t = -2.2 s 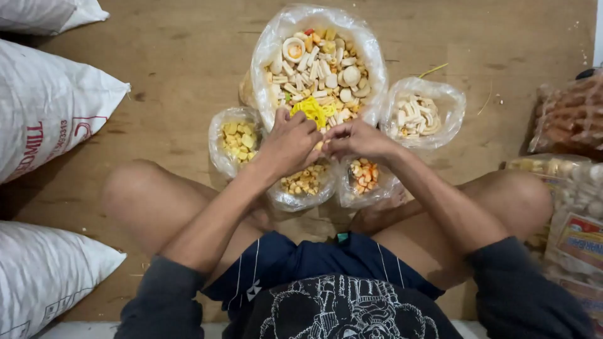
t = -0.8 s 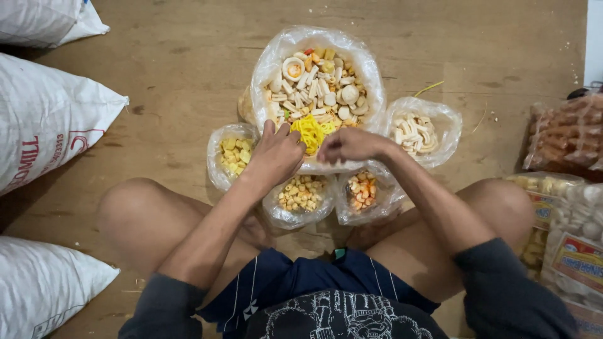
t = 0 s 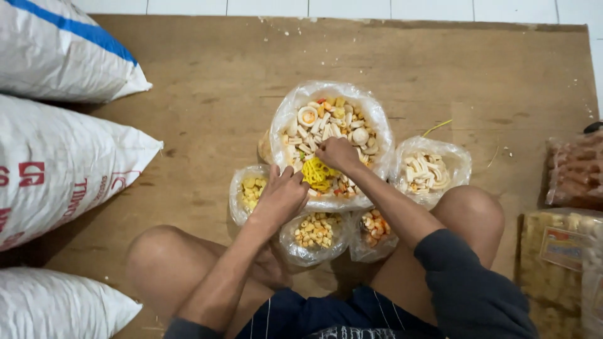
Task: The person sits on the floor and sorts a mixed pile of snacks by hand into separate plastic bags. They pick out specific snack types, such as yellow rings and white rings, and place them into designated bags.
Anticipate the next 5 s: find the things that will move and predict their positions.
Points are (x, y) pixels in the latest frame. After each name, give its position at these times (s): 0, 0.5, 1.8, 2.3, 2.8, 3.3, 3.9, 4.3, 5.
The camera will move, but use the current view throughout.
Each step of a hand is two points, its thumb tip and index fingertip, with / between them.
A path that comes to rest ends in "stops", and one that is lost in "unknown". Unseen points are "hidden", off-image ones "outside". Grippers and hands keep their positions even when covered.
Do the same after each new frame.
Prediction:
left hand: (306, 197)/(302, 194) (307, 199)/(303, 193) (315, 187)/(313, 178) (302, 194)/(305, 184) (306, 186)/(308, 175) (326, 188)/(330, 182) (325, 194)/(325, 188) (323, 185)/(322, 178) (316, 183)/(319, 176)
right hand: (314, 153)/(317, 154) (313, 157)/(320, 157) (346, 141)/(342, 125) (337, 135)/(339, 129) (341, 151)/(341, 148) (340, 188)/(338, 194) (337, 187)/(334, 189) (329, 181)/(328, 180) (361, 160)/(363, 143)

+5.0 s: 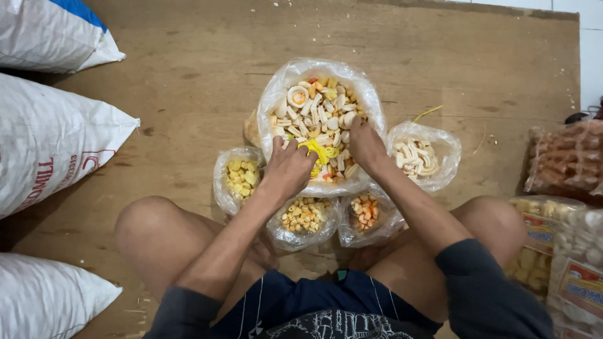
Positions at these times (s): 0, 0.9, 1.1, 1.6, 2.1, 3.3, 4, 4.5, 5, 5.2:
bright yellow lattice cracker: (314, 153) (314, 153) (314, 153) (314, 153) (314, 153) (309, 151) (303, 139) stops
left hand: (306, 169)/(310, 162) (298, 173)/(303, 165) (299, 173)/(305, 166) (309, 180)/(311, 170) (302, 227)/(308, 219) (303, 181)/(306, 170) (300, 183)/(303, 171) (295, 181)/(295, 170) (294, 175)/(294, 166) (292, 163)/(295, 163)
right hand: (353, 146)/(356, 129) (352, 141)/(349, 107) (353, 143)/(349, 110) (332, 178)/(322, 161) (327, 225)/(321, 209) (319, 171)/(314, 157) (343, 137)/(337, 127) (335, 144)/(332, 133) (337, 157)/(335, 151) (340, 158)/(337, 149)

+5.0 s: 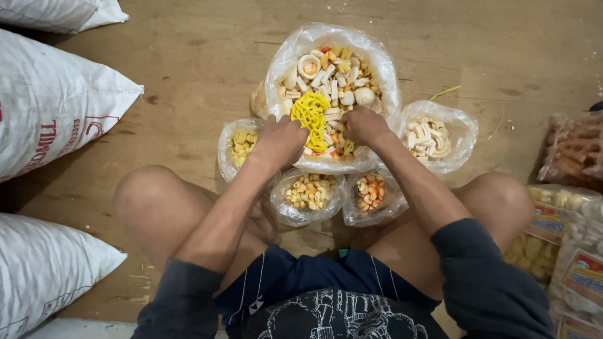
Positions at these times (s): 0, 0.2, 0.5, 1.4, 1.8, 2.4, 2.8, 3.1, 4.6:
few pale yellow snack pieces: hidden hidden hidden (301, 148) (247, 158) hidden hidden hidden hidden
left hand: (299, 150)/(300, 141) (299, 138)/(302, 138) (303, 143)/(303, 144) (295, 162)/(297, 142) (243, 170)/(246, 153) (294, 151)/(297, 136) (310, 148)/(313, 137) (307, 134)/(314, 115) (306, 128)/(314, 120)
right hand: (344, 135)/(343, 128) (347, 135)/(346, 126) (346, 145)/(343, 132) (309, 157)/(313, 144) (275, 169)/(264, 144) (355, 116)/(351, 102) (341, 104)/(342, 93) (331, 104)/(337, 98) (346, 119)/(351, 116)

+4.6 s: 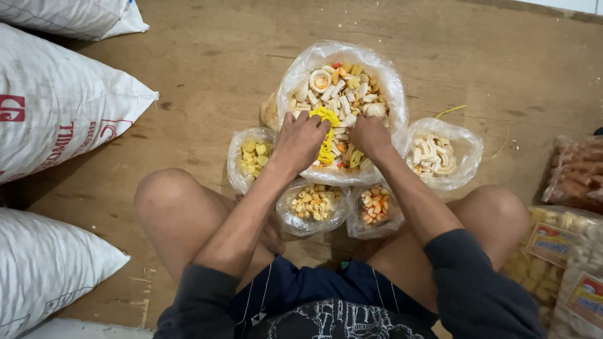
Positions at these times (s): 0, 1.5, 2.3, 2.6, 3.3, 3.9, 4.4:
left hand: (315, 140)/(324, 132) (320, 200)/(325, 188) (320, 192)/(320, 179) (317, 181)/(319, 169) (339, 178)/(340, 168) (314, 212)/(319, 202) (326, 184)/(329, 175)
right hand: (355, 132)/(360, 130) (367, 143)/(365, 140) (366, 138)/(363, 142) (356, 143)/(356, 136) (350, 177)/(344, 164) (330, 218)/(328, 207) (363, 135)/(375, 103)

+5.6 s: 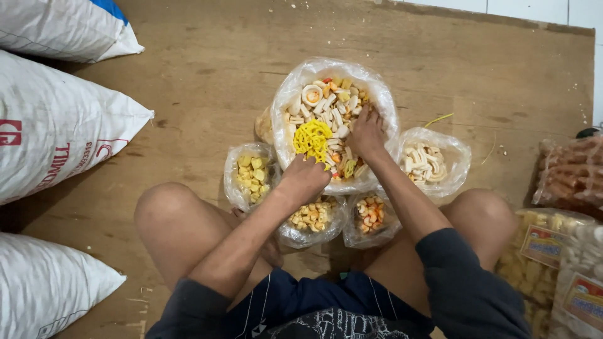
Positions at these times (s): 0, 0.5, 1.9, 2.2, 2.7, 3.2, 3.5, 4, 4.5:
left hand: (317, 193)/(320, 181) (316, 186)/(318, 177) (313, 224)/(317, 210) (316, 214)/(321, 196) (325, 183)/(328, 168) (317, 181)/(324, 174) (317, 181)/(324, 176) (319, 166)/(324, 154) (337, 169)/(338, 153)
right hand: (348, 140)/(368, 107) (351, 140)/(351, 133) (328, 228)/(327, 214) (340, 208)/(331, 199) (346, 137)/(365, 108) (349, 128)/(363, 99) (345, 139)/(351, 126) (342, 165)/(339, 145) (340, 155)/(337, 149)

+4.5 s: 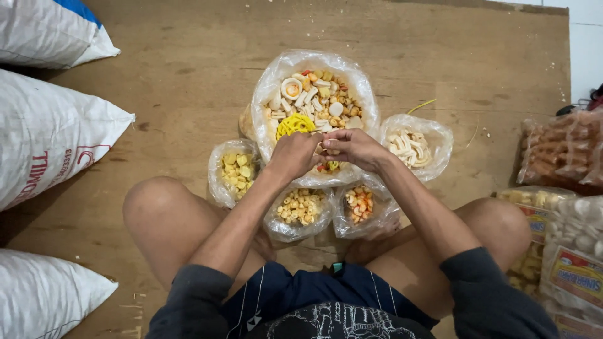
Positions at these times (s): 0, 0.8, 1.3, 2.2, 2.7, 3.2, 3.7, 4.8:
left hand: (320, 160)/(320, 144) (322, 157)/(327, 143) (308, 169)/(313, 155) (283, 214)/(281, 214) (292, 216)/(290, 221) (293, 229)/(291, 231) (312, 202)/(311, 197) (299, 156)/(300, 153)
right hand: (321, 145)/(318, 139) (331, 141)/(322, 130) (330, 155)/(323, 143) (323, 206)/(318, 204) (323, 219)/(316, 195) (320, 207)/(314, 188) (351, 152)/(346, 143) (339, 147)/(337, 148)

